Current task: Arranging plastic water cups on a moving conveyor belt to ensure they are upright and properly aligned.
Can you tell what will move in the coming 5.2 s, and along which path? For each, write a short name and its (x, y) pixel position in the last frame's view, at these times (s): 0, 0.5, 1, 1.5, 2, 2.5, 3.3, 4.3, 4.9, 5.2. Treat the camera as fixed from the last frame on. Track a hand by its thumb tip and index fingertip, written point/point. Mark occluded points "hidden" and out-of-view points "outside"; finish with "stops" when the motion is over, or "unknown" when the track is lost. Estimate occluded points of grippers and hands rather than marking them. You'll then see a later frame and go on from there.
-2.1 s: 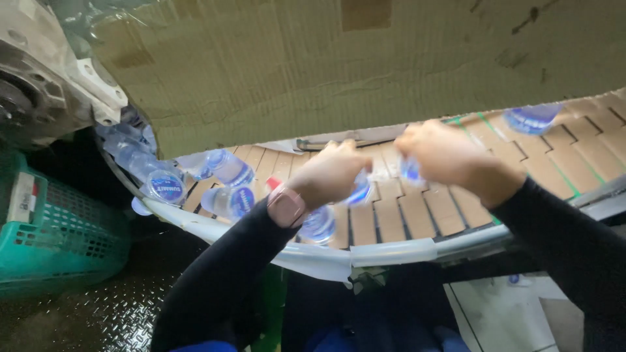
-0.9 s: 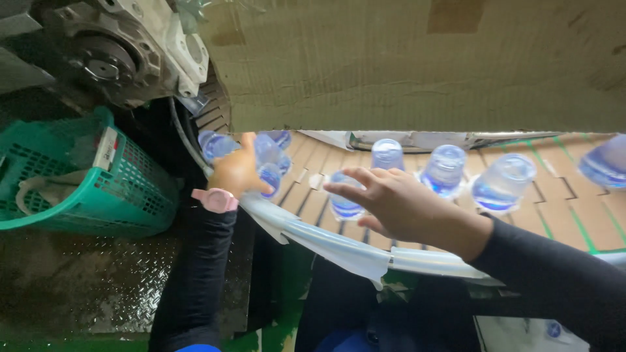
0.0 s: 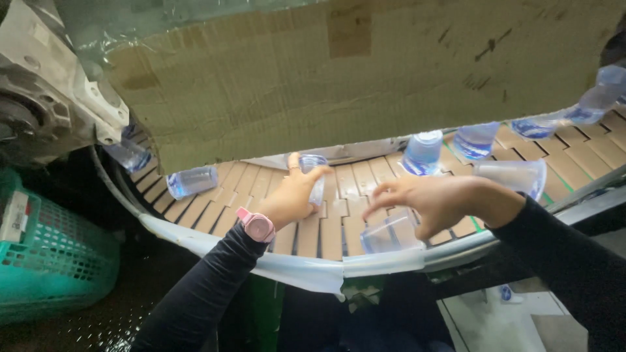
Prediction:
clear water cup with blue lid: (313, 178) (379, 178) (379, 178) hidden hidden hidden hidden hidden hidden hidden
clear water cup with blue lid: (391, 236) (442, 163) (502, 148) hidden hidden hidden hidden hidden hidden hidden
clear water cup with blue lid: hidden hidden (323, 239) (439, 161) hidden hidden hidden hidden hidden hidden
left hand: (314, 216)/(330, 175) (331, 181)/(308, 165) (390, 195)/(363, 147) (392, 209)/(381, 180) (364, 231)/(355, 172) (381, 193)/(402, 172) (401, 228)/(398, 162) (267, 206)/(262, 201) (333, 214)/(337, 189) (361, 227)/(363, 200)
right hand: (423, 232)/(366, 218) (447, 179)/(434, 156) (494, 151)/(528, 138) (448, 162)/(451, 148) (434, 243)/(415, 204) (433, 161)/(419, 150) (414, 191)/(413, 172) (339, 212)/(309, 211) (441, 196)/(411, 175) (547, 149)/(526, 140)

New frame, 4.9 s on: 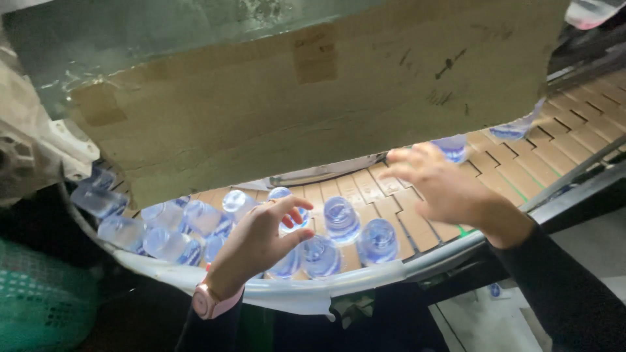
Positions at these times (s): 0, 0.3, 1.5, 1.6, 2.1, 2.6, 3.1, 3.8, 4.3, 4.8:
clear water cup with blue lid: hidden hidden (364, 230) (366, 226) (336, 199) (419, 157) (419, 157) hidden hidden hidden
clear water cup with blue lid: hidden hidden hidden hidden hidden (238, 242) (394, 223) hidden hidden hidden
clear water cup with blue lid: hidden hidden hidden hidden hidden (190, 233) (343, 253) hidden hidden hidden
clear water cup with blue lid: hidden hidden hidden hidden hidden hidden hidden hidden (324, 253) (401, 227)
left hand: (310, 234)/(312, 208) (338, 246)/(339, 217) (377, 250)/(379, 204) (370, 245)/(376, 194) (325, 208)/(345, 195) (373, 234)/(383, 217) (336, 241)/(353, 232) (296, 256)/(284, 196) (314, 211)/(334, 168) (397, 274)/(397, 219)
right hand: (416, 205)/(385, 186) (509, 154)/(489, 146) (411, 184)/(424, 175) (417, 170)/(438, 170) (426, 201)/(405, 172) (433, 169)/(432, 157) (386, 213)/(384, 211) (365, 250)/(329, 217) (364, 177)/(366, 169) (416, 220)/(395, 196)

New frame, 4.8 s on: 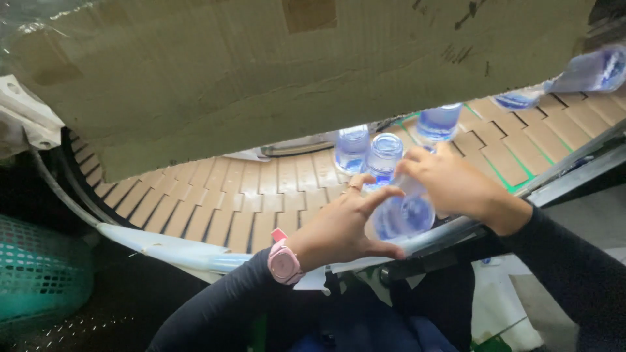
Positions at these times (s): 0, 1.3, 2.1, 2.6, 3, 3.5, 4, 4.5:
clear water cup with blue lid: hidden hidden hidden hidden hidden (407, 217) (414, 212) (357, 174)
clear water cup with blue lid: hidden hidden hidden hidden (352, 224) (352, 224) (414, 169) (456, 123)
left hand: (398, 266)/(400, 204) (255, 252)/(258, 188) (400, 205)/(421, 154) (336, 249)/(347, 186) (355, 251)/(356, 195) (333, 230)/(345, 187) (431, 239)/(421, 197) (349, 183)/(361, 153)
right hand: (420, 202)/(397, 175) (357, 222)/(332, 191) (451, 212)/(438, 173) (407, 222)/(388, 165) (409, 174)/(405, 135) (450, 151)/(464, 117) (409, 191)/(414, 155) (438, 157)/(429, 159)

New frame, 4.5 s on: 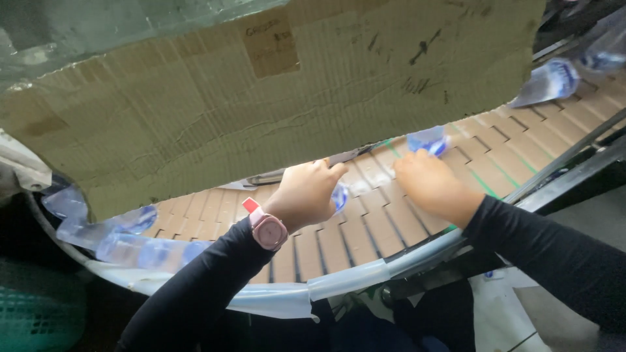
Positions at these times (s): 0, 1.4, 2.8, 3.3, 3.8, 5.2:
clear water cup with blue lid: hidden hidden (364, 222) (456, 179) (416, 220) hidden
clear water cup with blue lid: hidden hidden (94, 244) (94, 244) (310, 258) hidden
left hand: (327, 206)/(336, 177) (316, 264)/(311, 205) (324, 215)/(311, 167) (282, 255)/(275, 203) (313, 263)/(320, 228) (324, 272)/(306, 218)
right hand: (413, 175)/(405, 178) (380, 243)/(352, 210) (413, 170)/(390, 157) (391, 175)/(391, 183) (398, 187)/(391, 197) (424, 190)/(445, 140)

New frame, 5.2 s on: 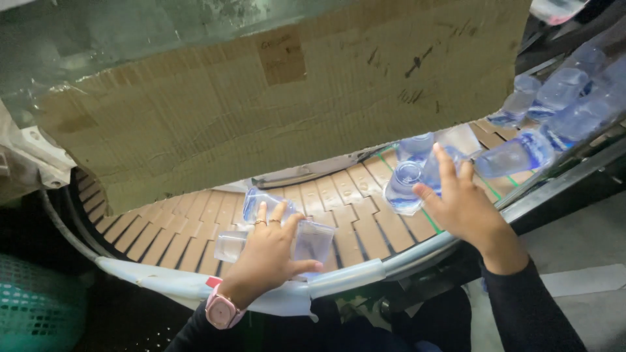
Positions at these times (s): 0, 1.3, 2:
clear water cup with blue lid: hidden (184, 245) (373, 196)
clear water cup with blue lid: hidden (108, 231) (313, 242)
left hand: (322, 269)/(306, 219) (316, 234)/(329, 224) (306, 238)/(310, 213)
right hand: (415, 195)/(434, 151) (398, 176)/(403, 171) (380, 200)/(358, 185)

